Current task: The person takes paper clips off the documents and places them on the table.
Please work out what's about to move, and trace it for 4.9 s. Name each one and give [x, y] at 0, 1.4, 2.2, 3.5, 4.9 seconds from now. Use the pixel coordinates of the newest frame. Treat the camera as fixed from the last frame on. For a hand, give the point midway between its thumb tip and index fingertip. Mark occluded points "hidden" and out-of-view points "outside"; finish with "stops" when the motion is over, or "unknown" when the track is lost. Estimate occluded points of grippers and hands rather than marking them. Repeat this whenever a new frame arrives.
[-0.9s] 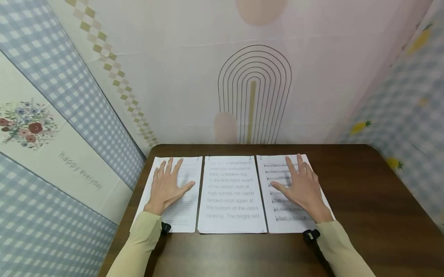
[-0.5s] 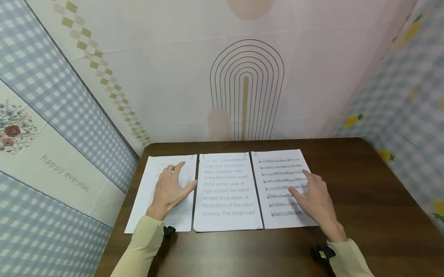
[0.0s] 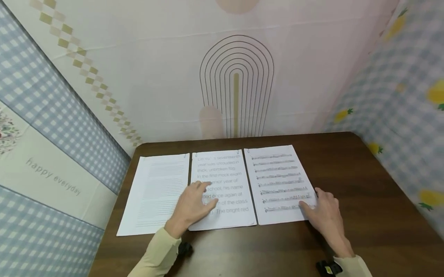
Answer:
sheet music stack: [280, 183] [282, 183] [287, 182] [248, 206] [246, 224]
blue paper clip: [248, 152] [248, 152] [252, 149] [213, 159] [211, 171]
left hand: [216, 191] [278, 226] [248, 183] [227, 194] [225, 210]
right hand: [311, 195] [318, 198] [324, 202] [282, 232] [271, 168]

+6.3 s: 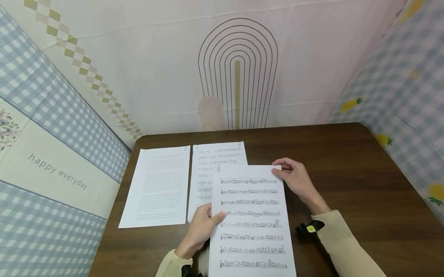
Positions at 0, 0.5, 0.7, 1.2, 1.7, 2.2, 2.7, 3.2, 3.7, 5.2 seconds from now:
sheet music stack: [251, 224] [254, 225] [255, 226] [255, 228] [253, 225] [253, 225] [253, 224] [253, 225] [255, 227] [258, 232]
yellow paper clip: hidden [277, 167] [279, 166] [289, 163] [309, 166] [315, 166] [312, 166] stops
blue paper clip: [219, 168] [222, 168] [223, 169] [225, 169] [221, 168] [220, 168] [221, 167] [221, 167] [223, 168] [228, 170]
right hand: [273, 168] [276, 168] [279, 167] [291, 161] [310, 163] [315, 166] [313, 165] [313, 165] [303, 153] [229, 171]

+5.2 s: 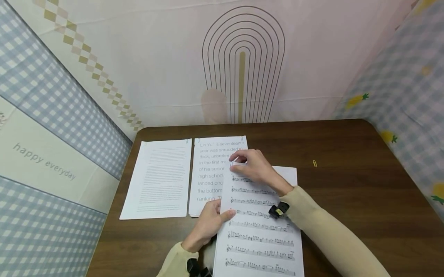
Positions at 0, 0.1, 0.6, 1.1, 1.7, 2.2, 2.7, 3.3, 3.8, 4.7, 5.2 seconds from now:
sheet music stack: [261, 225] [261, 225] [262, 227] [263, 228] [264, 229] [262, 227] [260, 225] [259, 223] [259, 222] [260, 217] [262, 210]
blue paper clip: [231, 164] [231, 164] [233, 164] [233, 163] [236, 158] [250, 153] [274, 152] [305, 155] [319, 160] stops
right hand: [232, 165] [232, 165] [233, 166] [234, 164] [237, 159] [250, 154] [275, 153] [306, 155] [320, 159] stops

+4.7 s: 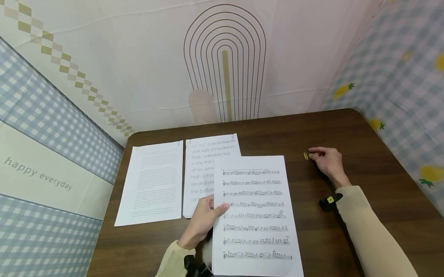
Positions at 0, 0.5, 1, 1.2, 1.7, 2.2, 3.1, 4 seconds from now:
sheet music stack: [254, 213] [255, 206] [269, 187] [272, 182] [279, 172] [278, 165] stops
left hand: [232, 202] [233, 198] [244, 180] [248, 175] [249, 172] [218, 178] [188, 181] [194, 182]
right hand: [311, 152] [309, 151] [300, 178] [303, 186] [311, 182] [307, 172] [309, 177] [311, 175]

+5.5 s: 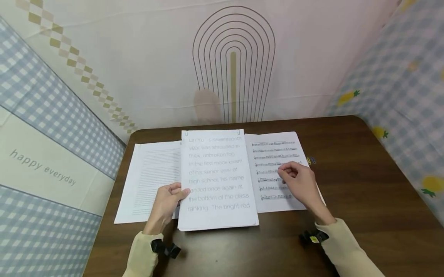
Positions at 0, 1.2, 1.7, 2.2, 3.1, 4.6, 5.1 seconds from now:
large-print text document: [216, 178] [229, 202] [230, 202] [229, 202] [228, 199] stops
green paper clip: [239, 132] [256, 151] [257, 150] [259, 148] [279, 145] [316, 151] [315, 152]
dark green paper clip: [186, 133] [200, 150] [200, 150] [201, 149] [198, 148] stops
left hand: [191, 188] [201, 210] [202, 211] [201, 211] stops
right hand: [280, 170] [257, 151] [256, 151] [260, 148] [279, 145] [317, 150] [317, 150]

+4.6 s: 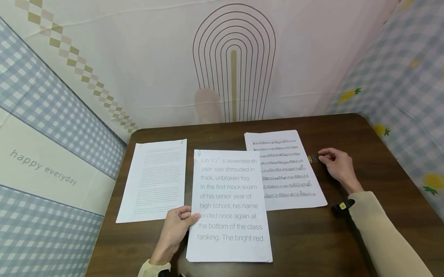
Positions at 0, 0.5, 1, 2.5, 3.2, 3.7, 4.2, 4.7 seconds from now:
large-print text document: [229, 202] [229, 203] [229, 203] [235, 212] stops
dark green paper clip: [199, 152] [199, 153] [200, 153] [210, 154] [209, 155] [209, 154] [211, 154] [212, 151]
left hand: [201, 212] [202, 212] [202, 213] [208, 217] stops
right hand: [320, 154] [320, 154] [321, 152] [211, 154] [210, 155] [210, 155] [212, 153] [213, 151]

